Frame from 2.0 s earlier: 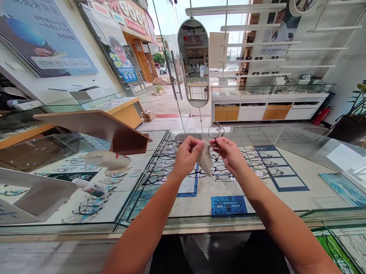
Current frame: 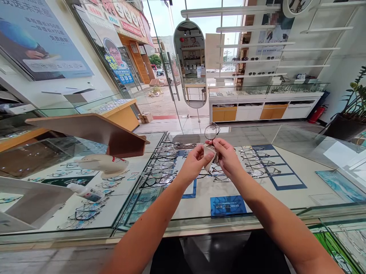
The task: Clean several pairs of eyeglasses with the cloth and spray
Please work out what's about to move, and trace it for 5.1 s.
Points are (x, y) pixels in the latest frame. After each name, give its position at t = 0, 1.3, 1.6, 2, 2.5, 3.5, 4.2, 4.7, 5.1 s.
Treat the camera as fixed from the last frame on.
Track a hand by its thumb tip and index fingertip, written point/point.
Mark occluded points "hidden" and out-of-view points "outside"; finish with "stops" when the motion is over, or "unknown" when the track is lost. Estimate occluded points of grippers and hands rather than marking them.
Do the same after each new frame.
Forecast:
round thin-rimmed eyeglasses: (212, 142) (213, 142) (213, 142) (212, 142) (210, 141) (215, 141) (207, 152) stops
beige cleaning cloth: (209, 155) (211, 159) (211, 157) (211, 154) (208, 155) (203, 151) (201, 151) (197, 155) (200, 154)
left hand: (215, 152)/(213, 147) (212, 151)/(215, 157) (215, 153)/(213, 153) (216, 154)/(215, 151) (215, 154)/(213, 146) (198, 141)/(203, 145) (205, 148)/(204, 142) (201, 143)/(197, 151) (197, 141)/(202, 147)
right hand: (213, 140)/(212, 144) (216, 139)/(213, 144) (216, 139)/(215, 143) (215, 140)/(213, 143) (212, 141)/(210, 145) (216, 138)/(217, 143) (207, 149)/(209, 154) (200, 157)/(200, 162) (204, 151)/(206, 157)

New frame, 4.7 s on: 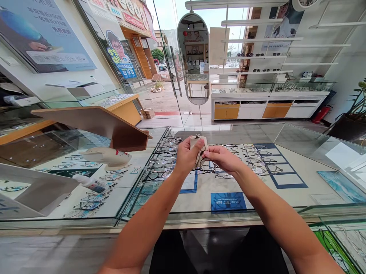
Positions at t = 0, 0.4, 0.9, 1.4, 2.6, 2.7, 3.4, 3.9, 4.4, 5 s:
round thin-rimmed eyeglasses: (206, 151) (208, 150) (206, 151) (212, 138) (203, 145) (202, 139) (222, 79) (222, 78) (219, 77) (216, 76)
beige cleaning cloth: (200, 151) (203, 150) (199, 151) (197, 142) (193, 151) (191, 148) (169, 107) (172, 104) (172, 101) (169, 102)
left hand: (204, 139)/(199, 147) (200, 137)/(205, 143) (205, 141)/(200, 146) (188, 131)/(192, 134) (211, 148)/(201, 132) (212, 143)/(198, 127) (212, 99)/(179, 62) (212, 99)/(185, 65) (205, 94)/(185, 73) (204, 91)/(183, 72)
right hand: (203, 153)/(202, 158) (207, 147)/(208, 153) (204, 151)/(203, 156) (215, 137)/(216, 142) (216, 140)/(219, 148) (218, 136)/(220, 143) (246, 106)/(264, 64) (242, 101)/(258, 65) (244, 98)/(257, 66) (241, 100)/(249, 71)

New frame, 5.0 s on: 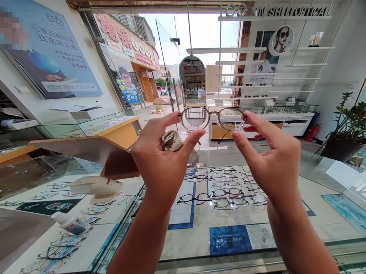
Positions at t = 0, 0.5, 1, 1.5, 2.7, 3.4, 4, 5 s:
beige cleaning cloth: (172, 141) (171, 142) (173, 143) (173, 142) (178, 136) (178, 138) (175, 134) (174, 139)
left hand: (203, 130)/(185, 115) (202, 131)/(183, 116) (203, 132)/(184, 117) (205, 132)/(184, 115) (207, 130)/(193, 118) (205, 131)/(184, 119) (203, 127)/(189, 115) (204, 129)/(184, 115)
right hand: (236, 136)/(240, 113) (228, 137)/(236, 116) (226, 136)/(231, 119) (227, 136)/(232, 120) (235, 136)/(248, 105) (232, 133)/(238, 109) (230, 134)/(242, 111) (228, 133)/(233, 116)

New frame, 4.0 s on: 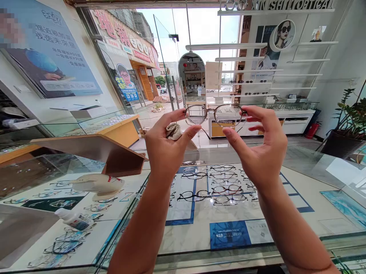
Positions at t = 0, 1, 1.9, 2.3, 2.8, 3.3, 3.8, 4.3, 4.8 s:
beige cleaning cloth: (173, 132) (172, 136) (178, 134) (177, 133) (175, 137) (175, 138) stops
left hand: (201, 125)/(187, 113) (202, 127)/(181, 113) (206, 128)/(190, 115) (204, 126)/(188, 111) (201, 126)/(176, 110) (203, 129)/(175, 109) (204, 129)/(178, 109) (204, 130)/(180, 109) (208, 130)/(179, 111)
right hand: (227, 131)/(239, 108) (225, 130)/(231, 113) (230, 131)/(242, 103) (227, 133)/(238, 106) (230, 127)/(234, 105) (250, 119)/(240, 106) (248, 116)/(241, 108) (248, 115)/(243, 110) (247, 116)/(243, 114)

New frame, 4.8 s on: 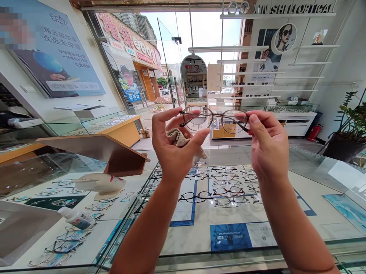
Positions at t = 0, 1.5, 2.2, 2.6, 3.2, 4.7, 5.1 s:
round thin-rimmed eyeglasses: (216, 119) (235, 114) hidden hidden hidden hidden hidden
beige cleaning cloth: (181, 140) (199, 173) (174, 173) (175, 185) hidden (198, 183) (198, 183)
black-framed eyeglasses: hidden hidden hidden hidden hidden (214, 154) (206, 159)
left hand: (212, 131)/(183, 112) (214, 134)/(215, 146) (176, 154)/(174, 159) (184, 173)/(184, 173) (182, 180)/(183, 178) (207, 166)/(206, 170) (213, 171)/(210, 166)
right hand: (251, 117)/(247, 115) (232, 139)/(234, 137) (197, 184)/(197, 183) (197, 188)/(198, 187) (199, 187)/(196, 192) (217, 155)/(216, 161) (209, 163)/(210, 169)

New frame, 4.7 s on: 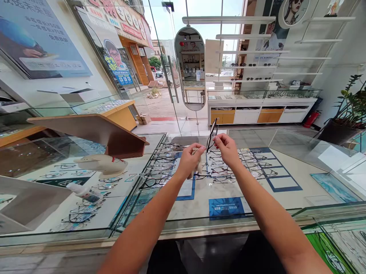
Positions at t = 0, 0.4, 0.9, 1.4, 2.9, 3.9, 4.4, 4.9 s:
beige cleaning cloth: (197, 162) (196, 162) (196, 161) (199, 161) (196, 159) (201, 170) (205, 173) (208, 200)
black-framed eyeglasses: (212, 135) (204, 140) (203, 139) (208, 143) (196, 133) (221, 135) stops
left hand: (205, 147)/(204, 151) (210, 151)/(208, 147) (208, 149)/(206, 146) (212, 153)/(210, 146) (202, 142)/(197, 138) (202, 164)/(205, 152) (214, 160)/(210, 157) (207, 191)/(199, 176)
right hand: (214, 136)/(214, 142) (206, 143)/(208, 149) (210, 140)/(212, 146) (214, 139)/(229, 129) (215, 148)/(209, 143) (218, 134)/(215, 136) stops

